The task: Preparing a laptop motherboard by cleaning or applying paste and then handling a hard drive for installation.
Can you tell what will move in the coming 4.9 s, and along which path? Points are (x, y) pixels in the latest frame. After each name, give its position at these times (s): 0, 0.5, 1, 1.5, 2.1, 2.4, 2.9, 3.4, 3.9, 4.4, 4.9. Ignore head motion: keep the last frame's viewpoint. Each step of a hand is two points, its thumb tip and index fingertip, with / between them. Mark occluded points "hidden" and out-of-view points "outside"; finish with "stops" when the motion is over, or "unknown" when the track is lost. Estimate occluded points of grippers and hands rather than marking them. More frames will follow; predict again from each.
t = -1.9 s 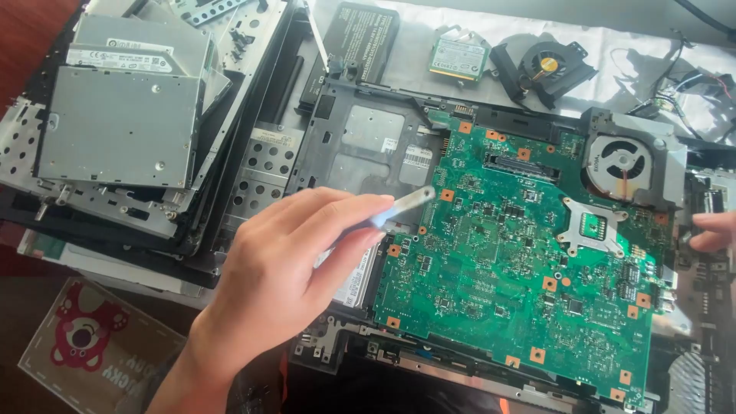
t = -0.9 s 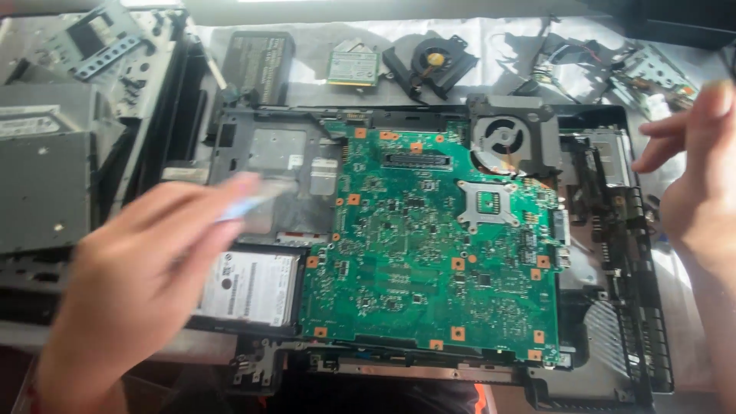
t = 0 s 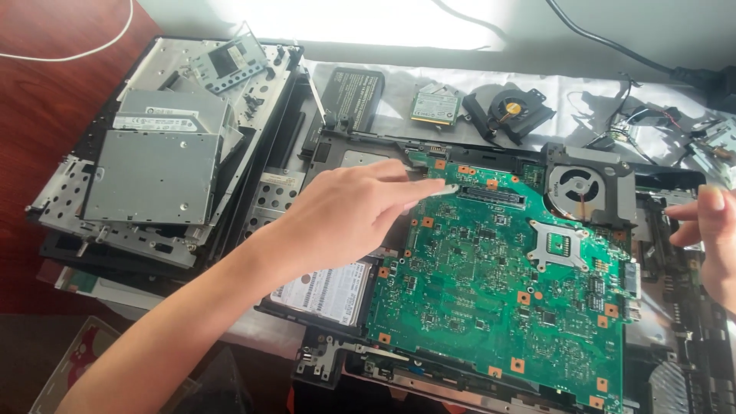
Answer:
small tool with light blue handle and pale flat tip: (423, 193) (422, 200) (423, 214) (441, 206) (465, 218) (469, 213) (479, 189) (414, 209) (388, 248) (380, 232) (383, 260)
left hand: (401, 202)/(444, 186) (400, 204)/(442, 191) (413, 220)/(454, 210) (425, 217)/(475, 205) (445, 235)/(493, 213) (444, 227)/(490, 205) (465, 198)/(502, 189) (391, 213)/(437, 201) (362, 254)/(413, 241) (351, 240)/(407, 232) (350, 266)/(411, 261)
right hand: (711, 198)/(671, 218) (701, 201)/(665, 221) (670, 197)/(652, 229) (670, 197)/(646, 219) (684, 195)/(664, 211) (688, 193)/(666, 213) (692, 192)/(673, 200) (677, 186)/(663, 230) (665, 192)/(645, 218) stops

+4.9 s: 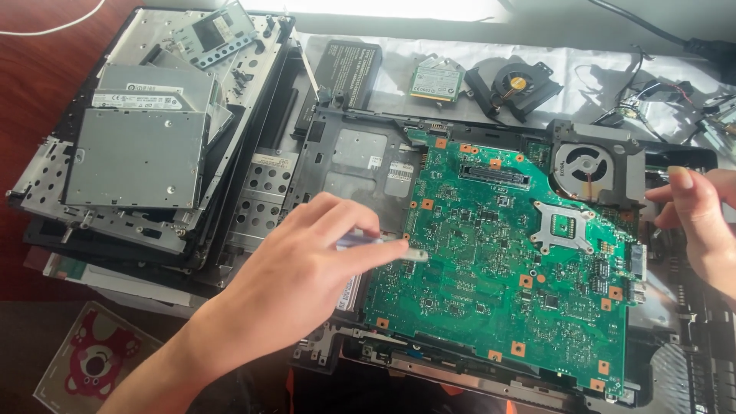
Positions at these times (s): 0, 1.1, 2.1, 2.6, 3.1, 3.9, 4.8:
small tool with light blue handle and pale flat tip: (379, 245) (412, 261) (445, 270) (457, 303) (458, 306) (445, 294) (404, 293)
left hand: (345, 251)/(409, 245) (388, 268)/(436, 258) (426, 279)/(470, 264) (431, 312)/(482, 303) (434, 319)/(481, 304) (421, 299)/(470, 282) (382, 309)/(427, 282)
right hand: (674, 176)/(651, 200) (671, 174)/(651, 203) (667, 175)/(650, 198) (665, 177)/(648, 195) (668, 179)/(650, 201) (666, 180)/(649, 199) (693, 172)/(667, 202)

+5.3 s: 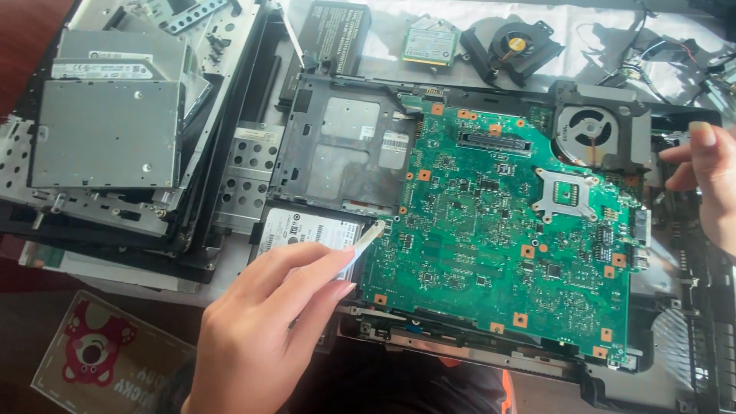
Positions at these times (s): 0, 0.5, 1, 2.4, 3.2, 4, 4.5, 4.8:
small tool with light blue handle and pale flat tip: (354, 253) (383, 284) (364, 287) (465, 288) (497, 347) (525, 271) (537, 289) (526, 259)
left hand: (342, 281)/(346, 257) (386, 313)/(383, 282) (369, 312)/(372, 277) (461, 306)/(475, 281) (494, 359)/(513, 350) (520, 281)/(538, 265) (527, 303)/(553, 288) (524, 272)/(540, 250)
right hand: (700, 134)/(666, 162) (696, 135)/(668, 154) (692, 137)/(664, 160) (683, 138)/(656, 159) (683, 122)/(664, 166) (692, 124)/(673, 167) stops

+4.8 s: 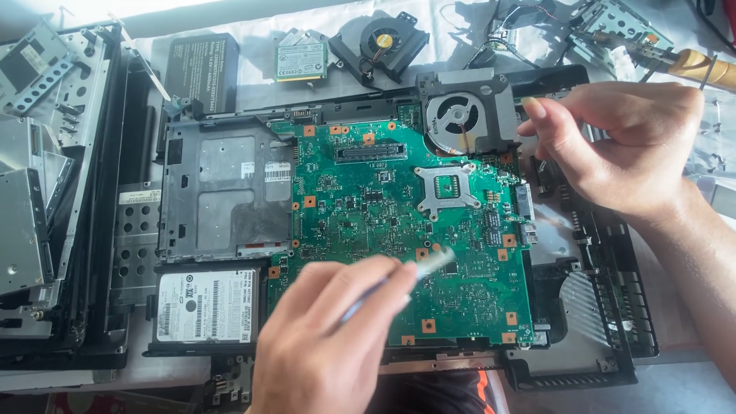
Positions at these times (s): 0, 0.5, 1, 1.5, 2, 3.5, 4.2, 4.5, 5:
small tool with light blue handle and pale flat tip: (400, 279) (416, 298) (411, 289) (422, 292) (423, 280) (435, 285) (428, 281) (419, 274) (422, 280)
left hand: (401, 294)/(412, 267) (390, 305)/(412, 280) (385, 296)/(407, 271) (397, 298)/(420, 276) (415, 293)/(425, 284) (431, 292)/(437, 291) (418, 292)/(432, 266) (407, 284)/(423, 250) (420, 306)/(436, 272)
right hand: (535, 102)/(533, 133) (533, 103)/(531, 135) (492, 263)/(489, 209) (480, 276)/(460, 264) (479, 270)/(472, 255) (480, 266)/(480, 264) (477, 282)/(457, 267) (474, 280)/(466, 256) (520, 159)/(510, 146)

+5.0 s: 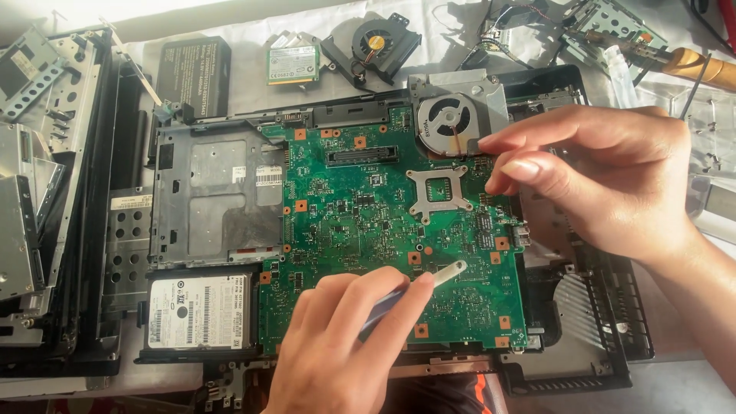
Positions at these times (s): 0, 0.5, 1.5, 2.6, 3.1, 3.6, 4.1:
small tool with light blue handle and pale flat tip: (412, 289) (413, 303) (370, 304) (336, 330) (252, 317) (243, 320) (258, 334)
left hand: (409, 316)/(426, 280) (421, 341)/(433, 295) (377, 328)/(390, 293) (328, 362)/(356, 319) (227, 347)/(248, 307) (224, 345)/(240, 306) (248, 357)/(268, 326)
right hand: (509, 165)/(499, 152) (556, 123)/(532, 117) (535, 122)/(517, 122) (526, 123)/(505, 127) (449, 353)/(389, 266) (469, 363)/(399, 282) (482, 208)/(485, 173)

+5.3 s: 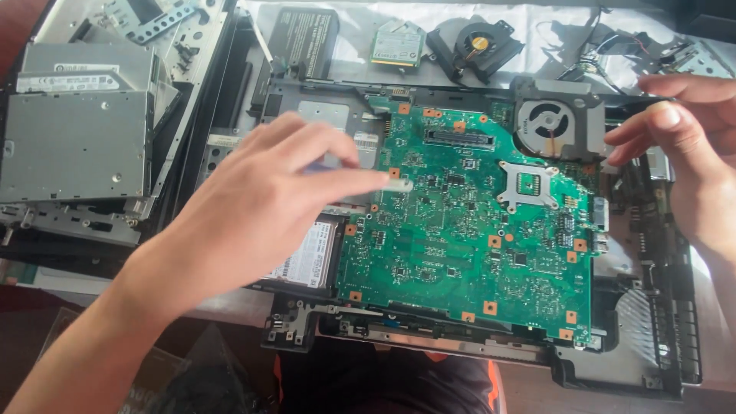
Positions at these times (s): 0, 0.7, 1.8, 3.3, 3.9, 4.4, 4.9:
small tool with light blue handle and pale flat tip: (359, 178) (383, 257) (390, 256) (488, 305) outside outside outside
left hand: (315, 182)/(384, 179) (339, 260)/(397, 253) (370, 273)/(413, 255) (513, 321)/(498, 325) unknown
right hand: (658, 104)/(645, 93) (663, 148)/(643, 134) (693, 115)/(644, 164) (558, 368)/(530, 310) outside outside unknown

